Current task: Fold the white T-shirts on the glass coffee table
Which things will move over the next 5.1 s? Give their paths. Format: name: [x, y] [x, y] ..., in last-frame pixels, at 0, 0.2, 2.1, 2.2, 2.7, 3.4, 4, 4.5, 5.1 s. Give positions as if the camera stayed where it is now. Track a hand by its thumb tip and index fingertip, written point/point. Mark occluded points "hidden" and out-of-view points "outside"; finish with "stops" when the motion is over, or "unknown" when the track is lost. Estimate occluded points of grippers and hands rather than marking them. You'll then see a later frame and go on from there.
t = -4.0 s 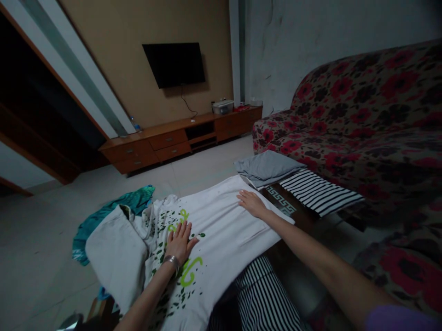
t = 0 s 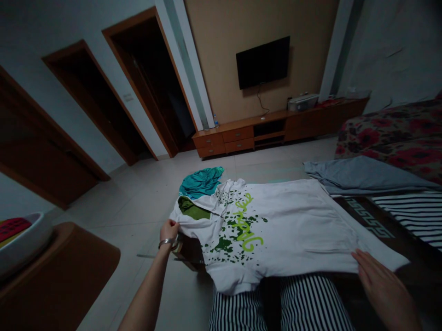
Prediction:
white hooded T-shirt with green print: [261, 231] [261, 231] [247, 223] [250, 224] [256, 227] [256, 228] [255, 226] [257, 228] [254, 218]
left hand: [178, 226]/[177, 228] [170, 233]/[169, 238] [188, 247]/[189, 245] [194, 246]/[194, 243] [169, 218]/[170, 220] [180, 219]/[180, 214] [195, 221]/[192, 216] [194, 218]/[195, 217] [194, 235]/[196, 221]

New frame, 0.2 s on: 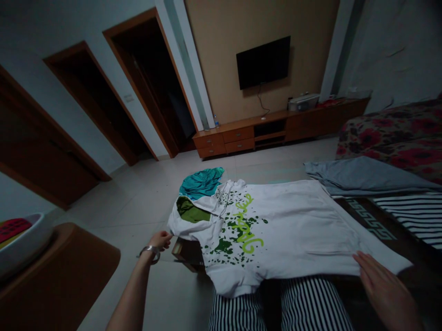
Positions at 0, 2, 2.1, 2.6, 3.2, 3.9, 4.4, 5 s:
white hooded T-shirt with green print: [262, 232] [248, 223] [251, 224] [257, 228] [257, 229] [256, 227] [258, 229] [254, 219]
left hand: [171, 234]/[170, 238] [188, 248]/[190, 246] [194, 247]/[195, 244] [170, 219]/[170, 220] [180, 220]/[181, 214] [196, 222]/[193, 216] [194, 218]/[196, 218] [195, 235]/[197, 222]

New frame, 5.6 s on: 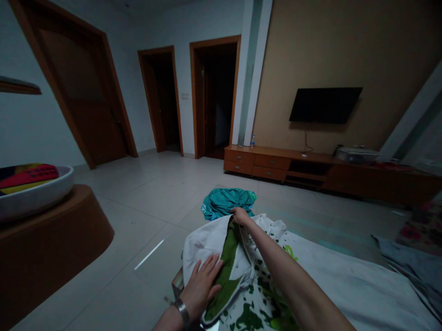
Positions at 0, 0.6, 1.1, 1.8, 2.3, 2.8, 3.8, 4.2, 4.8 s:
white hooded T-shirt with green print: [303, 287] [310, 310] outside outside outside outside outside outside outside
left hand: [216, 285]/[224, 262] [231, 302]/[237, 277] outside outside outside outside unknown
right hand: [235, 217]/[231, 212] [229, 228]/[226, 219] outside outside unknown

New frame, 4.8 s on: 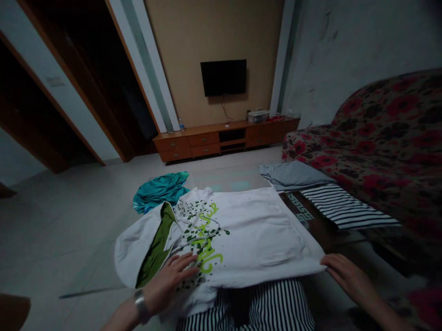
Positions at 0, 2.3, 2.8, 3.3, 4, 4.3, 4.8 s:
white hooded T-shirt with green print: [221, 239] [221, 226] [230, 224] [226, 229] [222, 232] [221, 233] [220, 235]
left hand: [175, 281]/[201, 272] [191, 187]/[194, 190] unknown
right hand: [327, 269]/[321, 266] [286, 200]/[285, 201] [285, 202]/[283, 199] [285, 202]/[282, 199] [247, 205]/[244, 207] [221, 203]/[221, 201] [208, 200]/[209, 200]

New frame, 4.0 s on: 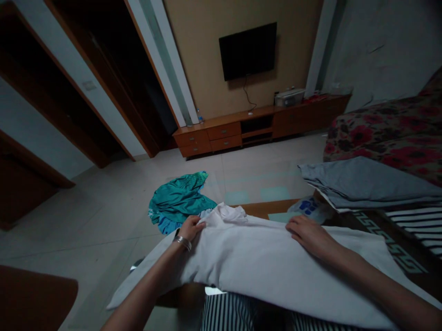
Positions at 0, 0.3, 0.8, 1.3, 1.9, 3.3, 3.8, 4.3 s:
white hooded T-shirt with green print: [252, 260] [250, 260] [247, 259] [247, 261] [245, 280] [248, 267] [252, 268] [250, 263]
left hand: [206, 224]/[204, 226] [207, 227]/[208, 227] [208, 225]/[204, 229] [204, 229]/[196, 234] [197, 244]/[191, 249] [212, 222]/[208, 221] [213, 224]/[209, 223] [209, 212]/[207, 219]
right hand: [293, 233]/[289, 235] [251, 225]/[251, 220] [233, 218]/[233, 216] [237, 216]/[235, 213] [210, 228]/[215, 222] [235, 225]/[236, 222] [242, 226]/[233, 219] [235, 218]/[235, 216]

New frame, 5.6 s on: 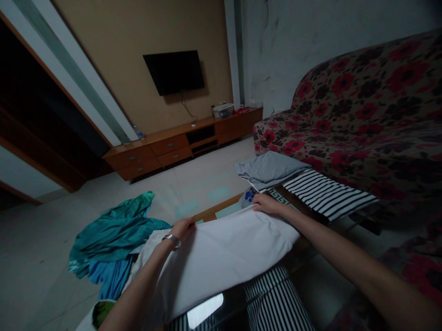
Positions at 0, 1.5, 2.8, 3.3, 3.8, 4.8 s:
white hooded T-shirt with green print: [204, 259] [192, 258] [185, 269] [186, 264] [193, 256] [199, 246]
left hand: [192, 228]/[193, 228] [223, 231]/[227, 219] [230, 244]/[226, 228] [233, 248]/[237, 237] [229, 244]/[233, 244] [227, 255]/[235, 245]
right hand: [254, 208]/[255, 209] [245, 221]/[242, 211] [248, 239]/[241, 229] [239, 211]/[236, 208] [250, 231]/[251, 234] [250, 189]/[249, 193]

